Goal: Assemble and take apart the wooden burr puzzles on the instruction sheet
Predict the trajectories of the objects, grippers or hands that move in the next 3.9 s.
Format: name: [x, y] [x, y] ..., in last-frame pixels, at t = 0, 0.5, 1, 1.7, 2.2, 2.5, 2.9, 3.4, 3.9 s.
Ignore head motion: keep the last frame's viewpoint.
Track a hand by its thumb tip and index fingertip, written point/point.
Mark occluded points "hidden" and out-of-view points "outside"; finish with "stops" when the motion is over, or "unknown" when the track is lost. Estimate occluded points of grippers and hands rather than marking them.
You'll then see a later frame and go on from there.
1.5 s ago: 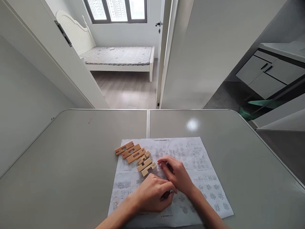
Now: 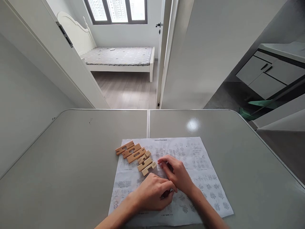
dark slotted wooden puzzle piece: [125, 148] [125, 148] [125, 148] [125, 147] [130, 145] stops
left hand: [179, 188]/[183, 191] [178, 188]/[183, 191] [155, 159]/[157, 158] [134, 147]/[133, 144] [144, 148]/[141, 141] [146, 150]/[145, 139] stops

